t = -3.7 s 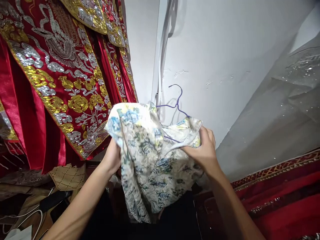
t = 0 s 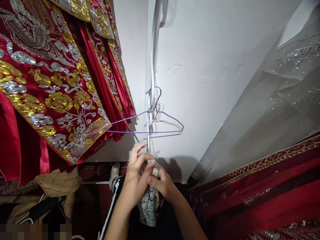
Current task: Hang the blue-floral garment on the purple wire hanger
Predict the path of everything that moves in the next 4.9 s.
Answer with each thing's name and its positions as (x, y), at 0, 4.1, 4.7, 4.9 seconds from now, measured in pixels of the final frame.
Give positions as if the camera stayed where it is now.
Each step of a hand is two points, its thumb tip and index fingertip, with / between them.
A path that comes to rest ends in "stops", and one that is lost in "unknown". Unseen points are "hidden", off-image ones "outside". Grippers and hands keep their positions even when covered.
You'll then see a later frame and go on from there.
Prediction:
blue-floral garment: (150, 197) (148, 157) (136, 160) (135, 160)
left hand: (153, 161)/(155, 163) (111, 159)/(121, 156) (130, 172)/(123, 169) (131, 173)/(131, 168)
right hand: (146, 177)/(141, 166) (167, 127)/(172, 106) (159, 157)/(156, 159) (144, 168)/(142, 178)

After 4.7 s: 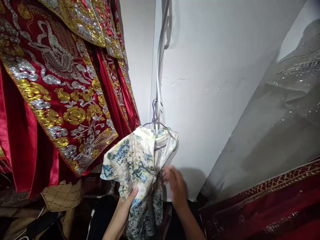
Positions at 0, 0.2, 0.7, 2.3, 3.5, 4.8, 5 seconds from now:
blue-floral garment: (141, 172) (140, 173) (154, 170) (155, 171) (162, 190) (144, 182) (159, 187)
left hand: (135, 186)/(127, 182) (137, 187)/(136, 181) (155, 203)/(153, 195) unknown
right hand: (166, 170)/(162, 173) (150, 182)/(148, 193) (153, 198)/(152, 213) (156, 186)/(155, 200) (174, 149)/(171, 141) (168, 162)/(167, 162) (185, 154)/(190, 134)

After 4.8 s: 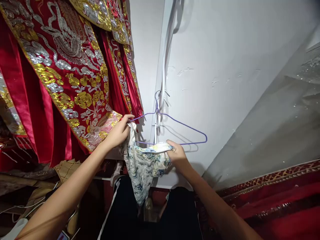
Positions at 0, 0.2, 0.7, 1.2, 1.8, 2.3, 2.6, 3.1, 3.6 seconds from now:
blue-floral garment: (145, 165) (158, 171) (168, 159) (161, 152) (133, 205) (155, 157) (152, 162) (143, 161) (144, 163)
purple wire hanger: (161, 127) (163, 125) (158, 121) (154, 117) (135, 169) (175, 121) (159, 125) stops
left hand: (129, 128)/(136, 121) (132, 129)/(139, 125) (129, 116)/(128, 117) (128, 119)/(128, 123) (150, 132)/(162, 143) (119, 149)/(135, 151) (140, 172)/(138, 163) (140, 186)/(139, 174) (138, 187)/(137, 176)
right hand: (168, 150)/(168, 150) (186, 144)/(193, 126) unknown

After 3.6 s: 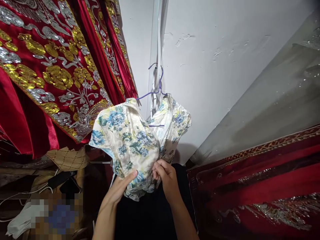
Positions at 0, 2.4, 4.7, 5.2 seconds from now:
blue-floral garment: (140, 145) (170, 160) (165, 145) (171, 139)
purple wire hanger: (155, 107) (155, 107) (160, 104) (161, 102)
left hand: (135, 167)/(134, 158) (160, 158)/(163, 164) (129, 105)/(135, 104) (127, 103)/(125, 110)

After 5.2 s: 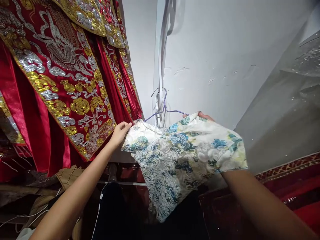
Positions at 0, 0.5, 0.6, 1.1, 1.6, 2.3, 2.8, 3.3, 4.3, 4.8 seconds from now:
blue-floral garment: (175, 159) (159, 204) (158, 206) (122, 200) (150, 159) (147, 166) (147, 162) (153, 158) (160, 165) (155, 159)
purple wire hanger: (164, 121) (141, 161) (139, 166) (133, 151) (155, 121) (156, 129) (157, 125) stops
left hand: (133, 123)/(131, 129) (153, 141)/(154, 150) (144, 136)/(148, 154) (98, 110)/(127, 125) (113, 161)/(126, 156) (116, 180)/(126, 173) (145, 193)/(145, 186) (152, 189)/(152, 188) (154, 133)/(155, 133) (114, 153)/(119, 151)
right hand: (187, 119)/(182, 117) (156, 176)/(153, 181) (156, 166)/(150, 163) (148, 151)/(142, 134) (172, 125)/(171, 110) (171, 154)/(166, 131) (157, 181)/(156, 194) (152, 187)/(152, 197) (160, 143)/(161, 151) (154, 175)/(153, 185)

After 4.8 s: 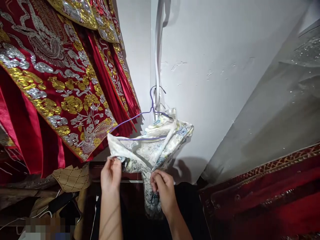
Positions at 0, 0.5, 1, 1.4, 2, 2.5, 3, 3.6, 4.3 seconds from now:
blue-floral garment: (154, 157) (158, 171) (150, 208) (162, 178) (148, 190) (154, 175) (159, 170) (152, 173) (149, 177)
purple wire hanger: (150, 122) (150, 122) (150, 122) (150, 122) (150, 122) (150, 122) (150, 122) (150, 122) (161, 128)
left hand: (112, 151)/(117, 149) (134, 168)/(138, 169) (152, 168)/(157, 161) (137, 175)/(138, 164) (149, 187)/(149, 165) (132, 171)/(128, 181) (121, 159)/(121, 162) (109, 159)/(112, 159) (129, 129)/(135, 123)
right hand: (153, 172)/(152, 183) (163, 172)/(159, 179) (151, 191)/(148, 185) (163, 144)/(164, 145) (148, 149)/(139, 139) (164, 135)/(160, 131) (178, 137)/(181, 142) (177, 142)/(178, 145) (172, 151)/(173, 154)

